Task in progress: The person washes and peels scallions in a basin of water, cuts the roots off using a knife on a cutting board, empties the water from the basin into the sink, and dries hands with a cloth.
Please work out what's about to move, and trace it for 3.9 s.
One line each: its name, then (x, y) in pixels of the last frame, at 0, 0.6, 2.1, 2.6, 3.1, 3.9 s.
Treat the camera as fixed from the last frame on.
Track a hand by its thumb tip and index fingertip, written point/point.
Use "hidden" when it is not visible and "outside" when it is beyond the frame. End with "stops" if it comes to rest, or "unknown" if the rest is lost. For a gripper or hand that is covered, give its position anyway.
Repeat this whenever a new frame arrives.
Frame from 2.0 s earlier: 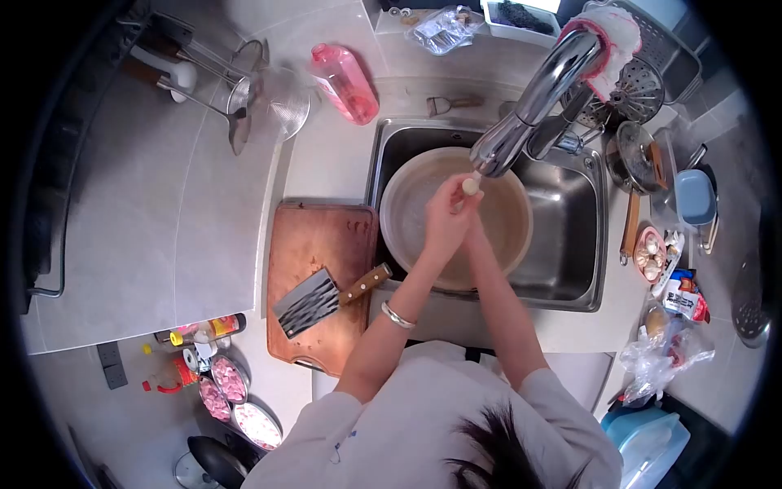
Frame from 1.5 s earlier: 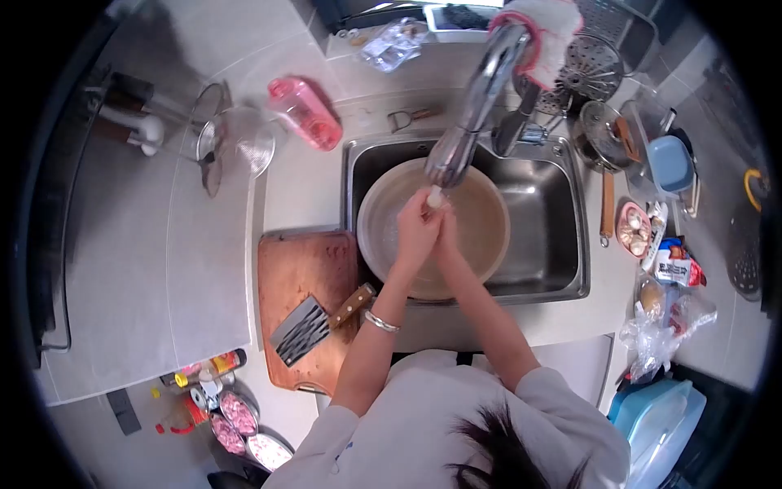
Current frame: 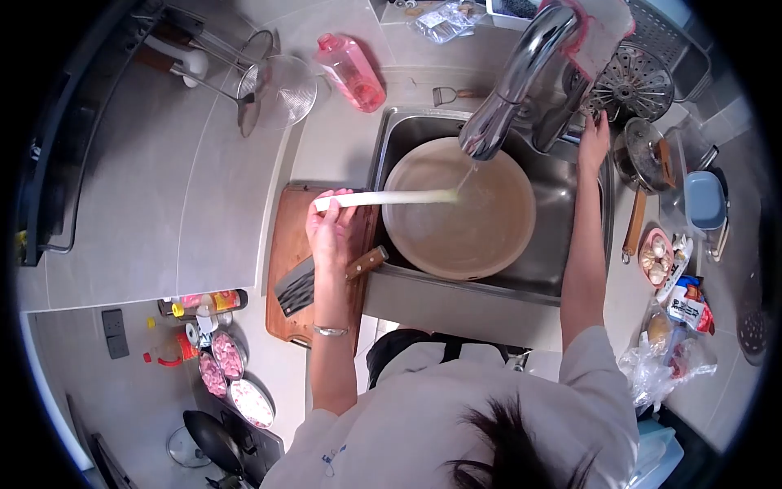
trimmed white scallion stalk: (386, 198) (413, 195) (343, 232) (253, 244) (275, 261) (276, 260)
cleaver with wooden handle: (308, 281) (308, 281) (308, 281) (308, 281) (312, 279) (344, 219)
left hand: (333, 199)/(332, 193) (338, 209)/(332, 191) (336, 241)/(336, 229) (259, 234)/(248, 230) (283, 250)/(270, 243) (278, 246)/(269, 240)
right hand: (587, 117)/(600, 113) (422, 208)/(420, 191) (352, 239)/(351, 221) (374, 255)/(368, 239) (339, 290)/(322, 279) (367, 252)/(364, 243)

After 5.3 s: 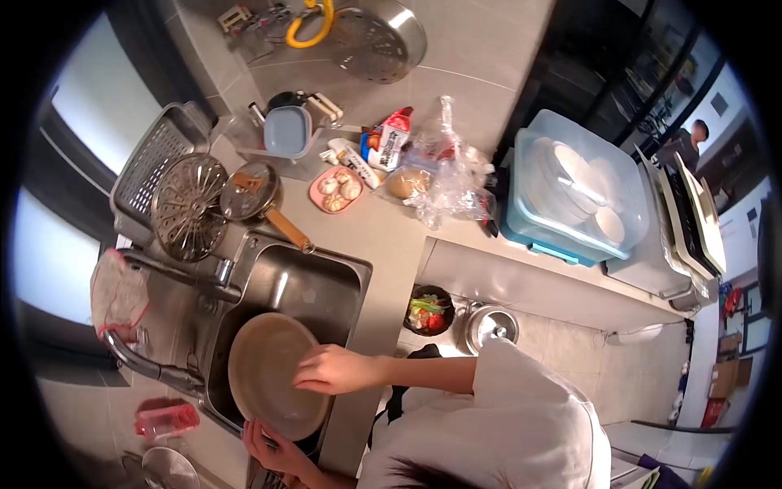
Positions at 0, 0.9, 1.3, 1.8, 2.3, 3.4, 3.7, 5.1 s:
left hand: (263, 424)/(255, 418) outside outside outside outside outside outside outside
right hand: (304, 387)/(301, 382) (287, 389)/(278, 390) outside outside outside outside outside outside

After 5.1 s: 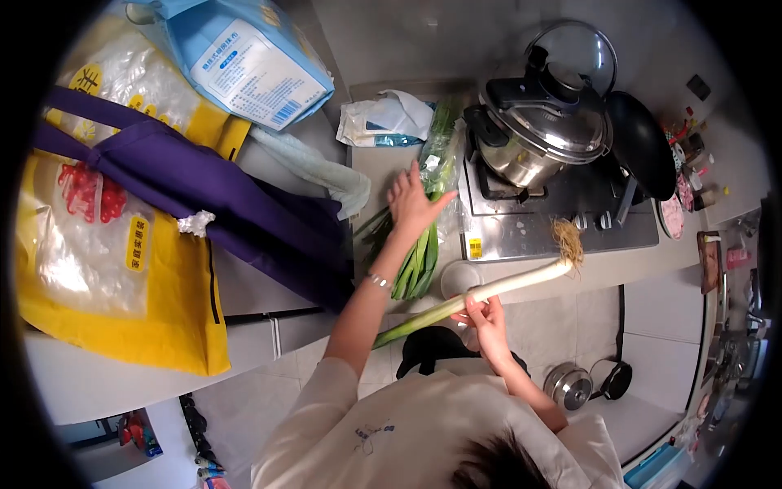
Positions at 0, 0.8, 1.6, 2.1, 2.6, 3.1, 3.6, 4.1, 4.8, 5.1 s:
bunch of scallions in plastic wrap: (428, 196) (385, 192) (375, 211) (375, 211) (375, 211) (375, 211) (375, 211) (375, 211) (375, 211) hidden
whole scallion with roots: (470, 297) (487, 297) (618, 336) (680, 370) (710, 346) (728, 332) (737, 320) (737, 310) stops
left hand: (447, 198)/(413, 166) (398, 186)/(370, 163) (589, 356)/(590, 338) (669, 374)/(673, 363) (704, 342)/(710, 334) (725, 327)/(732, 319) (734, 317)/(735, 309) (732, 305)/(731, 301) (737, 308)/(741, 304) (738, 312)/(741, 306)
right hand: (470, 298)/(469, 292) (491, 295)/(489, 289) (625, 343)/(623, 329) (686, 375)/(686, 364) (710, 346)/(710, 342) (730, 334)/(728, 333) (739, 320)/(738, 319) stops

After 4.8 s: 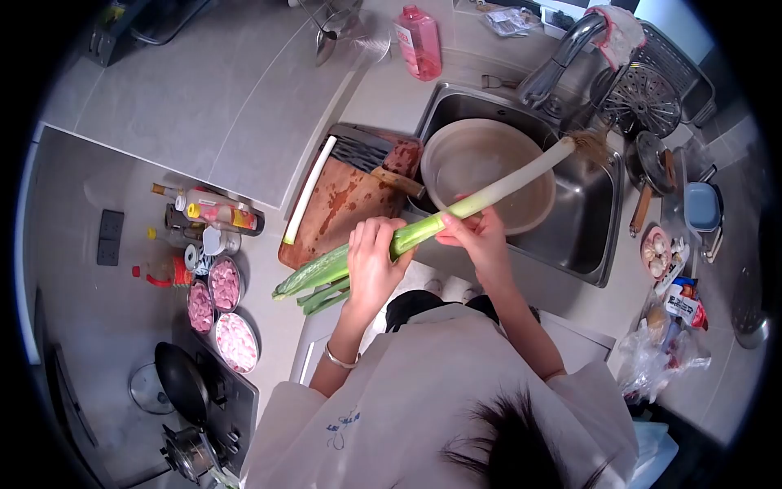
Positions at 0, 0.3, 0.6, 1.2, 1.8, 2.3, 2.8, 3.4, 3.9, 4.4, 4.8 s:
whole scallion with roots: (445, 219) (455, 215) (464, 211) (466, 205) (452, 215) (440, 218) (439, 208) (406, 187) (407, 195) (451, 210) (445, 200)
peeled scallion layer with green leaf: hidden hidden hidden hidden hidden hidden (437, 256) (511, 220) (623, 221) (493, 191) (509, 186)
left hand: (411, 245)/(401, 228) (420, 251)/(409, 231) (425, 252)/(414, 230) (423, 251)/(419, 236) (424, 257)/(419, 222) (423, 251)/(430, 222) (420, 241)/(425, 219) (391, 220)/(381, 201) (383, 237)/(399, 239) (413, 243)/(431, 239) (419, 228)/(437, 241)
right hand: (449, 216)/(452, 200) (452, 224)/(458, 207) (456, 225)/(460, 206) (466, 221)/(465, 216) (446, 233)/(447, 210) (439, 239)/(444, 210) (446, 234)/(452, 209) (517, 175)/(512, 178) (618, 196)/(611, 194) (444, 212)/(452, 197) (466, 187)/(461, 195)

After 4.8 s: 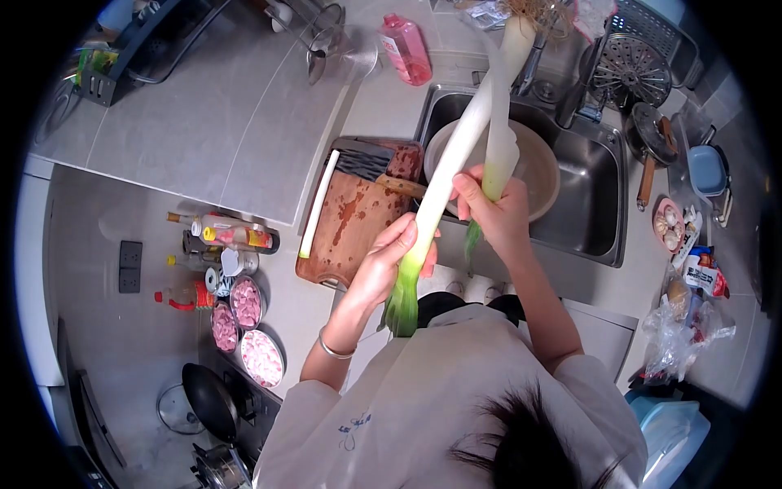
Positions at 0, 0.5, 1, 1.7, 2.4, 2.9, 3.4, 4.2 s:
whole scallion with roots: (437, 193) (452, 187) (446, 190) (446, 208) (452, 181) (397, 197) (421, 195) (485, 209)
peeled scallion layer with green leaf: (496, 171) (531, 168) (517, 171) (531, 161) (519, 141) (640, 132) (597, 155) (579, 192)
thin translucent white scallion skin: hidden hidden hidden hidden hidden (605, 108) (551, 148) (529, 174)
left hand: (416, 223)/(436, 234) (429, 242)/(427, 225) (417, 240)/(407, 224) (415, 250)/(416, 241) (415, 237)/(420, 236) (372, 250)/(371, 256) (389, 247)/(399, 263) (437, 249)/(440, 266)
right hand: (454, 178)/(451, 187) (488, 164)/(479, 155) (479, 179)/(475, 168) (529, 173)/(537, 159) (493, 147)/(498, 138) (617, 126)/(615, 117) (568, 149)/(569, 141) (547, 176)/(542, 171)

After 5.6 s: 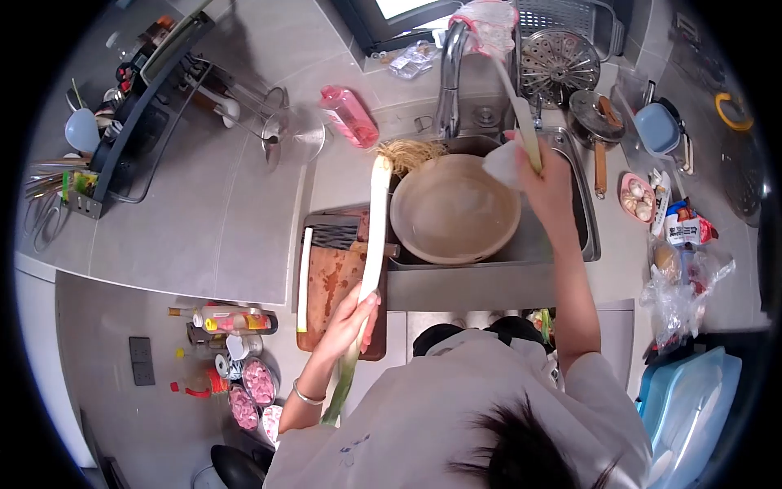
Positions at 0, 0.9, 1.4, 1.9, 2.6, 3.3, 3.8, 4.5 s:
whole scallion with roots: (373, 264) (418, 264) (424, 261) (426, 264) (412, 268) (401, 265) (399, 268) (378, 285)
peeled scallion layer with green leaf: (532, 149) (462, 182) (469, 173) (490, 176) (478, 181) (464, 176) (476, 189) (680, 255)
thin translucent white scallion skin: (503, 164) hidden hidden (436, 190) (443, 200) (434, 201) (442, 207) (635, 247)
left hand: (374, 295)/(380, 303) (414, 300)/(402, 303) (419, 297)/(411, 305) (404, 296)/(408, 322) (385, 293)/(401, 323) (366, 290)/(373, 336) (365, 297)/(378, 337) (353, 300)/(369, 332)
right hand: (516, 158)/(508, 138) (450, 188)/(458, 178) (458, 180)/(464, 175) (468, 173)/(458, 179) (453, 187)/(446, 175) (438, 182)/(434, 173) (447, 194)/(448, 176) (648, 237)/(659, 212)

